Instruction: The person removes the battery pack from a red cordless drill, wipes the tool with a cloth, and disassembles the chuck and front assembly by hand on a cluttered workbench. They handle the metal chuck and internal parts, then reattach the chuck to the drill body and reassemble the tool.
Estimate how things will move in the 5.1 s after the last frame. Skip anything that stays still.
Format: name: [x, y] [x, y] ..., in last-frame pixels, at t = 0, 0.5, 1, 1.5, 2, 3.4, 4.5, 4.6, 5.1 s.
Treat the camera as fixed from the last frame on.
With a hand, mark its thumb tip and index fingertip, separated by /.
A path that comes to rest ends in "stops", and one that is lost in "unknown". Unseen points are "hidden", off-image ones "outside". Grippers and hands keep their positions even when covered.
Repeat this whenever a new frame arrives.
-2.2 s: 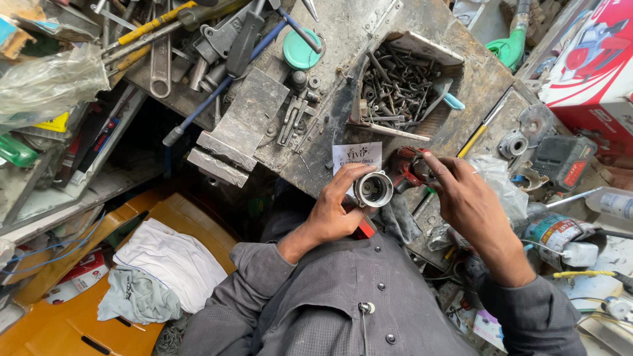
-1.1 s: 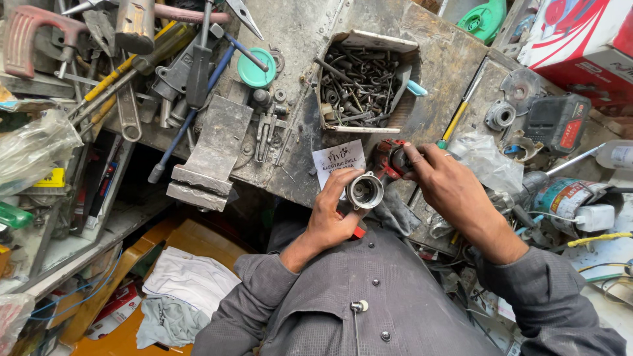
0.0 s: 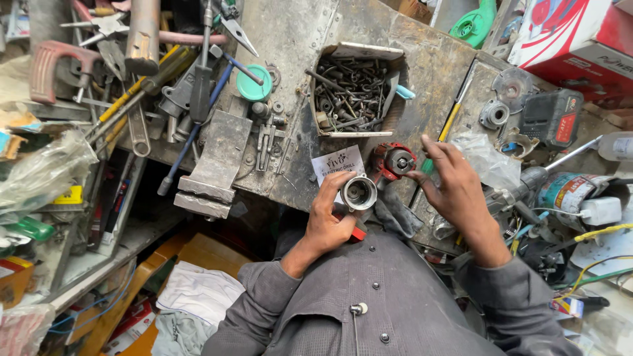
silver metal chuck housing: [358, 194] [398, 207] [418, 196] [444, 193] [438, 190] [421, 208] [415, 202] [414, 201] [411, 195]
red cordless drill body: [387, 168] [387, 168] [387, 168] [383, 172] [384, 173] [397, 188] [390, 188] [390, 188] [380, 183]
left hand: [361, 209]/[355, 173] [408, 231]/[407, 188] [385, 197]/[376, 154] [393, 197]/[380, 136] [389, 181]/[379, 139] [391, 219]/[381, 150] [391, 216]/[375, 149] [393, 216]/[377, 150] [381, 207]/[365, 147]
right hand: [412, 175]/[424, 136] [395, 243]/[406, 189] [423, 222]/[418, 189] [452, 218]/[441, 190] [443, 214]/[443, 185] [410, 227]/[427, 195] [415, 219]/[420, 194] [415, 218]/[421, 194] [414, 209]/[415, 190]

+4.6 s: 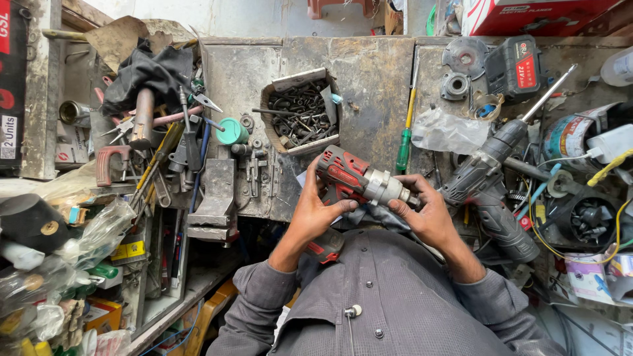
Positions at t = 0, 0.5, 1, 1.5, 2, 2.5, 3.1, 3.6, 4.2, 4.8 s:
red cordless drill body: [340, 181] [336, 179] [335, 182] [333, 190] [331, 204] stops
left hand: [358, 206]/[329, 152] [349, 200]/[324, 153] [347, 205]/[317, 157] [345, 203]/[319, 167] [334, 183]/[323, 153] [337, 182]/[331, 163] [334, 184]/[331, 166] stops
right hand: [389, 204]/[394, 181] [386, 195]/[390, 179] [386, 195]/[387, 182] [387, 196]/[388, 184] [383, 206]/[383, 187] [382, 205]/[385, 190] [383, 207]/[386, 189] [383, 208]/[386, 191] [383, 208]/[386, 190] [380, 217]/[384, 190]

